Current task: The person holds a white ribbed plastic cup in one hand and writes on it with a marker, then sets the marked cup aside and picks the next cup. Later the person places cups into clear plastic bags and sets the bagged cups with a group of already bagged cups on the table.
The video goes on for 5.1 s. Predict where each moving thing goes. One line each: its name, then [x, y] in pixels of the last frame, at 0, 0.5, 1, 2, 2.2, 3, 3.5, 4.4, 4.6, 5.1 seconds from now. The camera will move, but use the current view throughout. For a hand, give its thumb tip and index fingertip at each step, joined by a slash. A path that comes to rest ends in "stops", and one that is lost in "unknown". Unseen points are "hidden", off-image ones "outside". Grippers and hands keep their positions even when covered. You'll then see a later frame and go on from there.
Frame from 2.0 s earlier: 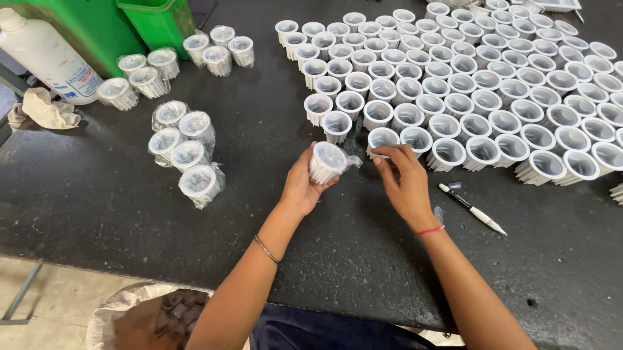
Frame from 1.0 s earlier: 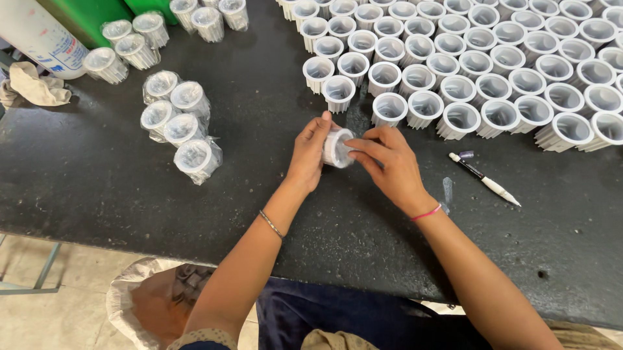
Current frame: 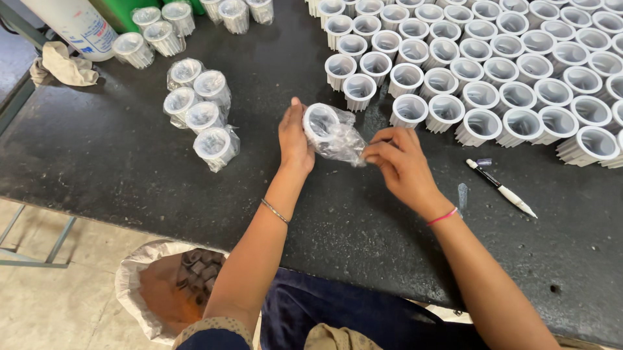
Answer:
white ribbed plastic cup: [322, 124] [346, 137] [341, 132] [351, 124] [360, 130] [380, 131] [396, 121] [376, 138] stops
clear plastic bag: [339, 138] [370, 138] [365, 131] [381, 127] [384, 128] [354, 123] [336, 164] [346, 187] stops
left hand: [294, 101]/[309, 110] [324, 112]/[336, 122] [322, 106]/[335, 118] [364, 135]/[355, 110] [357, 125]/[360, 114] [325, 112]/[324, 119] [331, 126]/[328, 114] [360, 135]/[367, 133] [359, 135]/[368, 134] [362, 134]/[366, 127]
right hand: [372, 160]/[368, 153] [405, 136]/[398, 120] [399, 138]/[398, 127] [392, 156]/[407, 99] [395, 150]/[397, 122] [402, 137]/[398, 130] [414, 129]/[407, 124] [395, 137]/[389, 129] stops

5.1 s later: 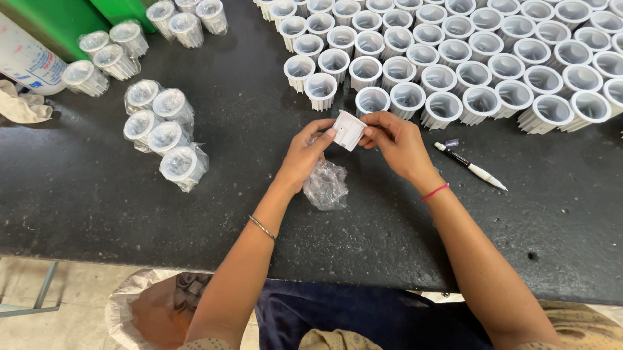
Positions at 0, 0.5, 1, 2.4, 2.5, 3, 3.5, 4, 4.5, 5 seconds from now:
left hand: [332, 132]/[336, 124] [331, 128]/[335, 121] [337, 132]/[335, 122] [340, 138]/[342, 136] [338, 136]/[341, 135] [331, 140]/[339, 133] [328, 142]/[338, 134] [328, 139]/[336, 132] [330, 131]/[331, 128] [340, 139]/[343, 127]

